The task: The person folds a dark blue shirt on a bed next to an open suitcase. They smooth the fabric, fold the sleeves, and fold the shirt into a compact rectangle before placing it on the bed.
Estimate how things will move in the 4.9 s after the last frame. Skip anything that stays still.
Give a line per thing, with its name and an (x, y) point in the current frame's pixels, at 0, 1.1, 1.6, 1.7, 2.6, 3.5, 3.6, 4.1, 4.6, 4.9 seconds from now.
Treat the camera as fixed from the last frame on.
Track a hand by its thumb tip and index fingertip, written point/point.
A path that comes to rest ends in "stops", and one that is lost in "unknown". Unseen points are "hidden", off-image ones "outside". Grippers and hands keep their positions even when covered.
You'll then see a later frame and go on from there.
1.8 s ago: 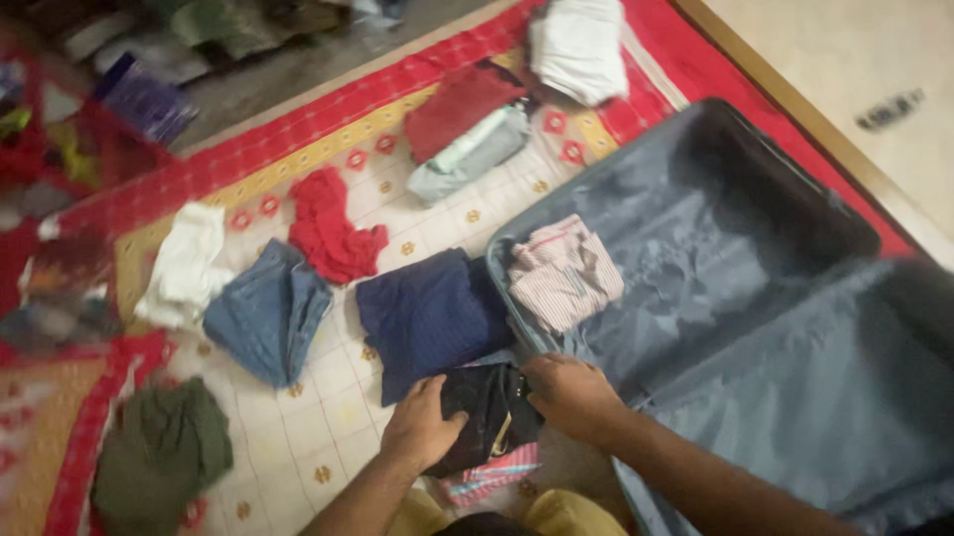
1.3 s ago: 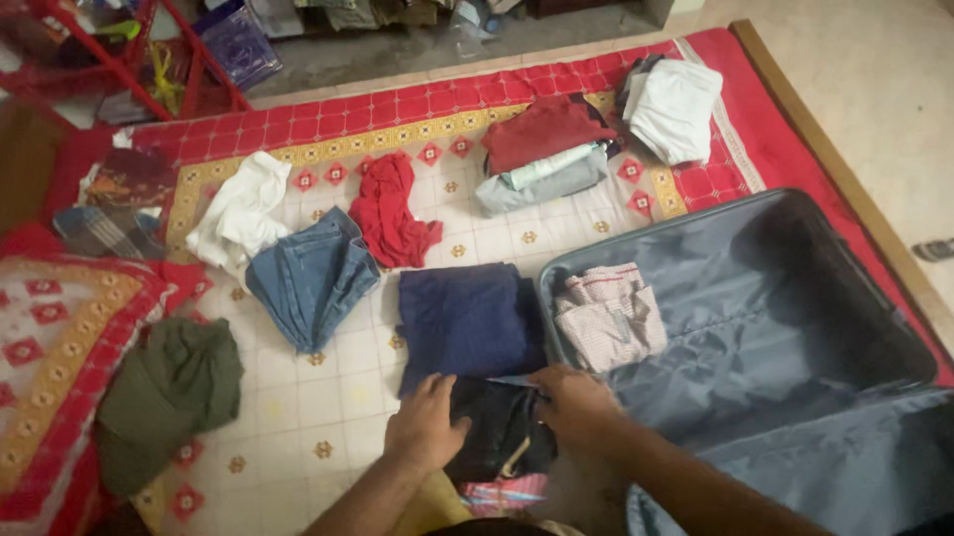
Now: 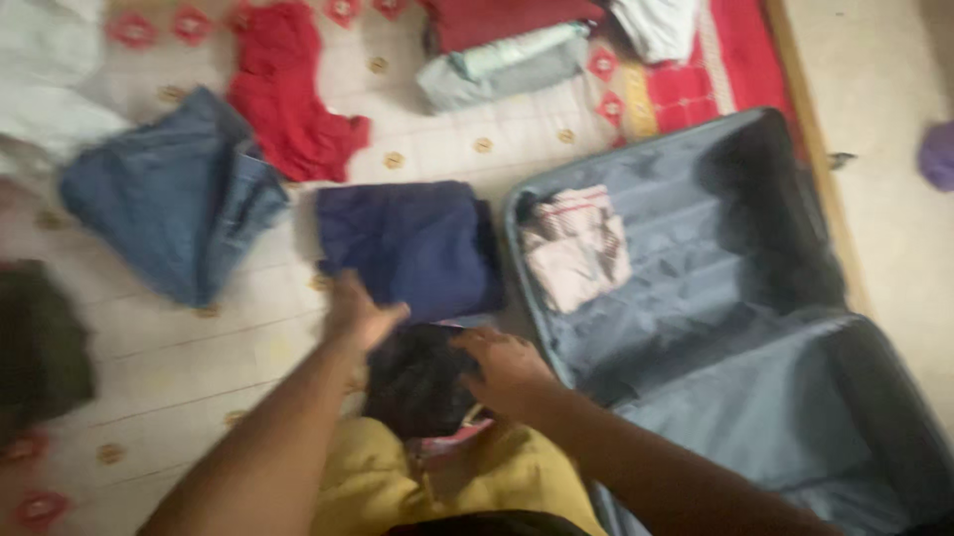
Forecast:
dark blue shirt: (407, 250) (390, 211) (337, 203) (339, 202) (547, 208) (450, 273) (475, 287) (597, 422) outside outside
left hand: (406, 317)/(372, 275) (378, 235)/(364, 236) (298, 217)/(311, 193) (281, 223)/(304, 192) (357, 301)/(347, 283) (341, 241)/(486, 275) (380, 268)/(501, 321) (566, 415)/(598, 420) outside outside
right hand: (469, 381)/(461, 343) (456, 348)/(455, 315) (440, 299)/(440, 272) (465, 274)/(472, 254) (657, 216)/(610, 179) outside/(588, 372) outside/(667, 317) outside/(662, 369) outside outside

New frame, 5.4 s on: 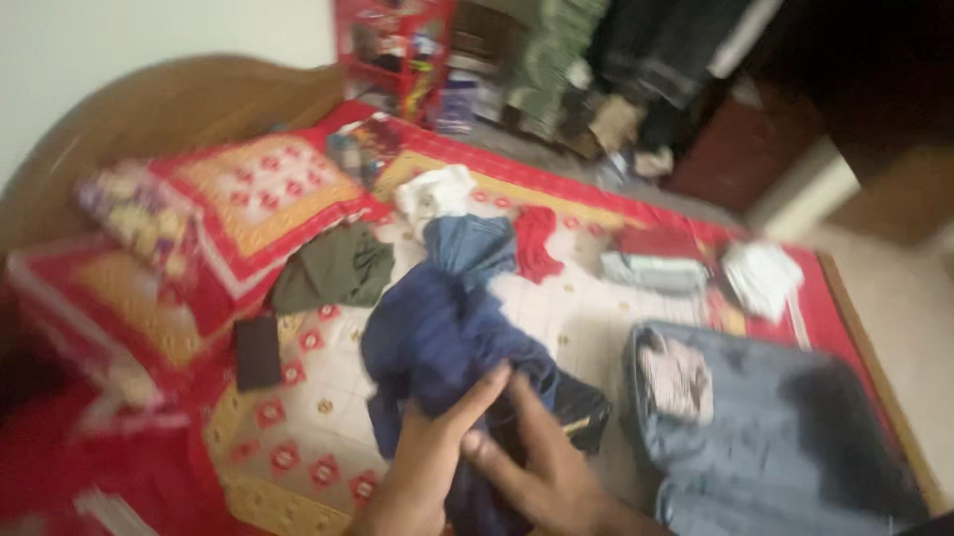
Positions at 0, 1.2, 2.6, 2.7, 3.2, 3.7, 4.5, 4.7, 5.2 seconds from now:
dark blue shirt: (450, 365) (397, 473) (435, 495) (439, 502) (454, 522) outside outside outside outside
left hand: (505, 369)/(504, 346) (368, 444)/(396, 413) (342, 431)/(352, 399) (337, 428)/(358, 413) (364, 450)/(373, 442) outside/(478, 494) outside/(378, 529) outside/(372, 531) (322, 515)/(288, 511)
right hand: (478, 444)/(499, 363) (477, 462)/(473, 431) outside outside/(668, 534) outside outside/(491, 517) (507, 510)/(509, 506) (501, 520)/(510, 516) (574, 525)/(551, 471)

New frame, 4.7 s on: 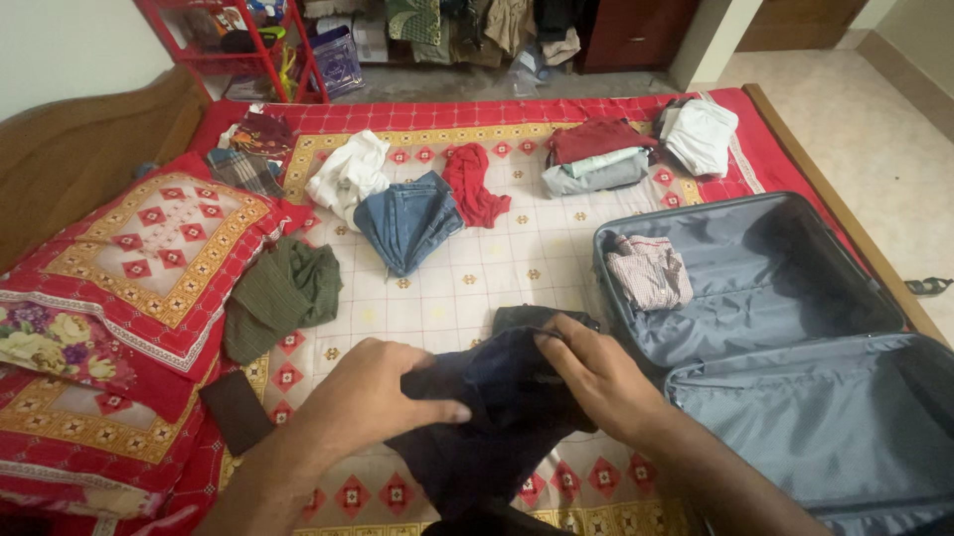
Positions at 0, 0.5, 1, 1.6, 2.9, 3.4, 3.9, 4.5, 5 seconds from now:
dark blue shirt: (489, 409) (446, 390) (482, 366) (469, 379) (483, 396) (490, 399) (475, 442) (487, 423) (513, 389)
left hand: (463, 411)/(426, 379) (393, 355)/(360, 357) (395, 324)/(395, 334) (382, 323)/(341, 324) (391, 331)/(391, 339) (397, 350)/(372, 350) (461, 381)/(455, 396) (440, 357)/(444, 365) (422, 309)/(420, 321)
right hand: (541, 341)/(541, 350) (588, 354)/(564, 324) (600, 303)/(592, 289) (598, 334)/(585, 330) (618, 337)/(599, 333) (649, 311)/(645, 294) (534, 385)/(537, 384) (533, 378)/(529, 378) (652, 311)/(648, 301)

